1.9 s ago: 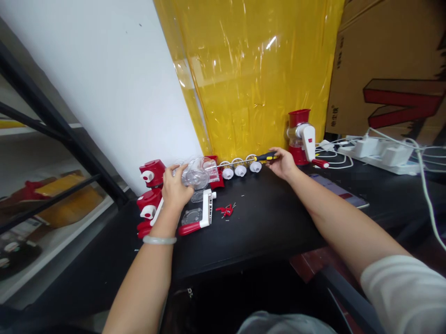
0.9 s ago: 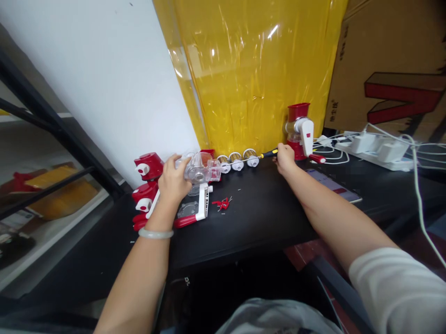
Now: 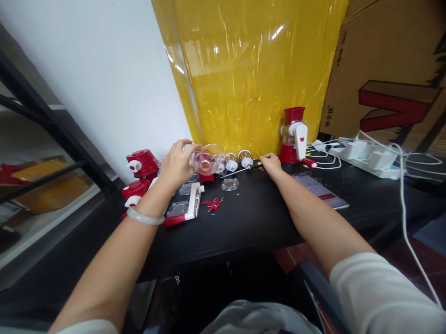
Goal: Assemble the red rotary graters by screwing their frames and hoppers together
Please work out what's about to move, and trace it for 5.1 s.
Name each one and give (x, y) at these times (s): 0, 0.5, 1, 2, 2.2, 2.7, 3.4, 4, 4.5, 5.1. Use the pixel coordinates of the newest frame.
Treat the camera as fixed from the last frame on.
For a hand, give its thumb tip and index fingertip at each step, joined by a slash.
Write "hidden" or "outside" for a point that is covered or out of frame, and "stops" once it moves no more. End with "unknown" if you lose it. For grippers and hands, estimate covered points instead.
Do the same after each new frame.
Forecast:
black and yellow screwdriver: (251, 167) (245, 175) stops
clear plastic grater housing: (208, 160) (201, 147) (194, 147) (208, 169) (209, 168) (214, 160) (256, 130) (258, 143) (254, 148) (254, 148)
left hand: (192, 162)/(204, 146) (203, 168)/(189, 154) (194, 164)/(182, 158) (209, 180)/(204, 160) (210, 179)/(205, 161) (212, 177)/(198, 163) (210, 175)/(207, 163) (201, 172)/(202, 172) (190, 168)/(192, 171) (192, 171)/(194, 174)
right hand: (260, 157)/(263, 157) (254, 176)/(255, 170) (235, 178)/(238, 175) (219, 180)/(213, 154) (222, 177)/(218, 149) (227, 156)/(231, 148) (248, 143)/(268, 120) (253, 151)/(269, 133) (222, 168)/(222, 164) (233, 187)/(232, 186)

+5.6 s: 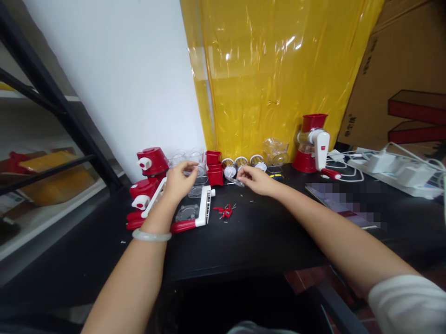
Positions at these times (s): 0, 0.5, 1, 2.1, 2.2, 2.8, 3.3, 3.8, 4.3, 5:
clear round lid: (239, 180) (199, 168) (186, 178) (188, 189) (188, 190) (189, 192) stops
left hand: (199, 169)/(198, 165) (202, 172)/(196, 176) (194, 179)/(185, 181) unknown
right hand: (235, 180)/(239, 181) (200, 155)/(205, 161) (186, 191)/(182, 177) (193, 202)/(183, 179) (192, 202)/(183, 179) (194, 205)/(184, 186) (195, 205)/(185, 188) (195, 204)/(186, 189) (195, 206)/(187, 189) (192, 202)/(187, 189)

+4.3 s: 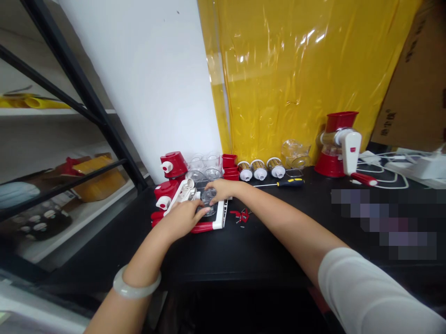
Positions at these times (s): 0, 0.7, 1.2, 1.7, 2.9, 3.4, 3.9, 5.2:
left hand: (208, 208)/(205, 209) (203, 216)/(205, 217) (202, 211)/(200, 209) (205, 216)/(205, 216) (205, 213)/(201, 212) (200, 214)/(202, 214) (199, 215)/(200, 218) (212, 185)/(213, 181)
right hand: (212, 207)/(204, 190) (209, 204)/(204, 190) (208, 203)/(205, 189) (211, 203)/(205, 190) (211, 199)/(202, 191) (209, 204)/(204, 196) (208, 206)/(202, 196) (289, 160)/(309, 153)

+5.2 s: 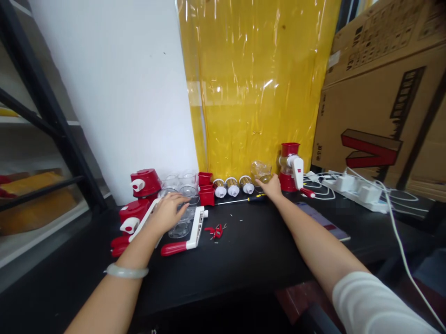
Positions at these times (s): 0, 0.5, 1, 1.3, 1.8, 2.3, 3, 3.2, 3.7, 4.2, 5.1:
red rotary grater with clear housing: (288, 172) (288, 172) (288, 172) (288, 172) (288, 172) (289, 170) (299, 152) (296, 155) (257, 196) (255, 194) (247, 189)
red food pusher: (290, 149) (290, 149) (290, 149) (290, 149) (290, 149) (290, 149) (301, 125) (301, 121) (255, 163) (254, 162) (254, 158)
white crank with red grip: (299, 180) (299, 180) (299, 180) (299, 180) (299, 180) (301, 180) (320, 171) (329, 177) (288, 212) (285, 211) (268, 187)
metal grating drum with white ends: (286, 161) (286, 161) (286, 161) (286, 161) (287, 161) (288, 161) (297, 140) (296, 139) (253, 181) stops

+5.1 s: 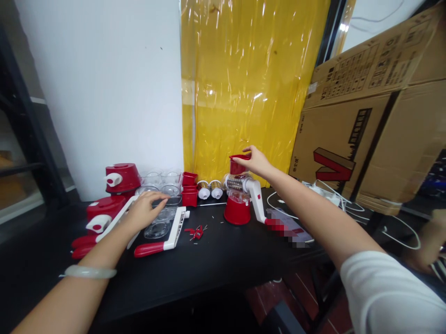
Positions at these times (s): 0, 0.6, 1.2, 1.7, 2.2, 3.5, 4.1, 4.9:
red rotary grater with clear housing: (238, 197) (238, 197) (238, 197) (238, 197) (238, 197) (243, 193) (258, 195) (257, 200)
red food pusher: (239, 164) (193, 173) (188, 181) (187, 181) (185, 180) (190, 181) stops
white crank with red grip: (260, 210) (260, 210) (260, 210) (260, 210) (260, 210) (258, 209) (254, 219) (220, 189)
left hand: (169, 200)/(170, 199) (169, 199)/(171, 199) (168, 200)/(172, 200) (168, 200)/(172, 200) (167, 201)/(172, 201) (204, 206)/(209, 199) (254, 206)/(246, 185) (230, 194)/(226, 180)
right hand: (233, 159)/(242, 152) (183, 177)/(197, 174) (180, 187)/(193, 179) (177, 184)/(189, 180) (178, 185)/(188, 181) (241, 175)/(226, 164) (238, 178)/(228, 165) (256, 170)/(254, 172)

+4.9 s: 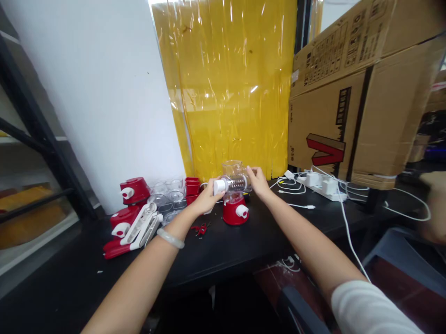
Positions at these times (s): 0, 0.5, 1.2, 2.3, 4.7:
left hand: (225, 192)/(221, 180) (227, 184)/(222, 181) stops
right hand: (247, 167)/(247, 169) (240, 188)/(238, 185) (238, 189)/(239, 185) (238, 190)/(240, 185) (245, 178)/(247, 177)

